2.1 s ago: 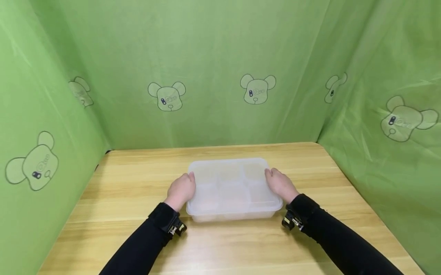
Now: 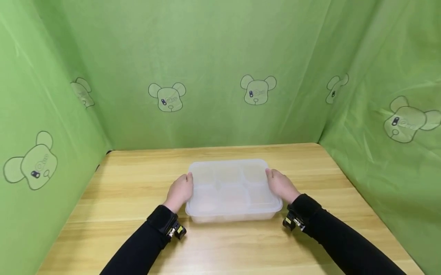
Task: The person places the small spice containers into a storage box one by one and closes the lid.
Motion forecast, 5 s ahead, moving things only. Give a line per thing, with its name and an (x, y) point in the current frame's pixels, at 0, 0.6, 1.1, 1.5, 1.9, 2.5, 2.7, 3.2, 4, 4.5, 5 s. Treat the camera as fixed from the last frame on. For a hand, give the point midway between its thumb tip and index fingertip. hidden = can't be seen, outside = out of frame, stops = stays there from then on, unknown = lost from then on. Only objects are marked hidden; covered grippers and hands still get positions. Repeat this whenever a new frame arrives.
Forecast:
left hand: (202, 175) (201, 183) (201, 193) (200, 200) (200, 199) (198, 190) (198, 185) (198, 174) (201, 159) (206, 158) (209, 157)
right hand: (279, 169) (279, 174) (277, 164) (272, 160) (274, 161) (279, 166) (281, 168) (285, 174) (285, 186) (284, 194) (282, 202)

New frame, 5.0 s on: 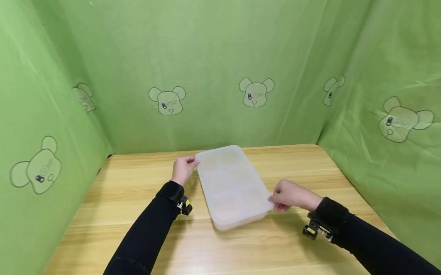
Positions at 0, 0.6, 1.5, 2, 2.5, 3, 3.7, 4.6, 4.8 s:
left hand: (209, 159) (212, 158) (211, 163) (210, 176) (211, 171) stops
right hand: (282, 202) (276, 212) (272, 205) (261, 179) (260, 167) stops

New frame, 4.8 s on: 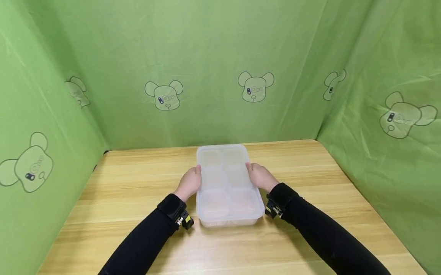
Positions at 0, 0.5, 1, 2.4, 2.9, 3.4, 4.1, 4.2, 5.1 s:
left hand: (211, 167) (211, 169) (210, 170) (210, 211) (210, 213) (206, 209) (196, 194) (195, 192) (198, 174)
right hand: (258, 165) (258, 166) (258, 165) (255, 147) (255, 148) (263, 152) (273, 160) (274, 161) (289, 175)

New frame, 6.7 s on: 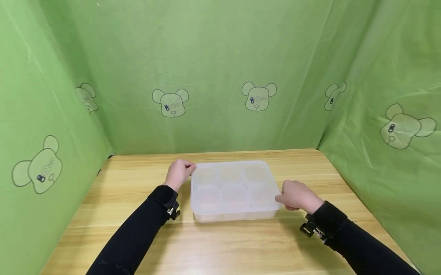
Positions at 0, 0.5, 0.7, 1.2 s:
left hand: (207, 166) (204, 171) (203, 181) (205, 193)
right hand: (293, 201) (290, 195) (287, 188) (289, 194)

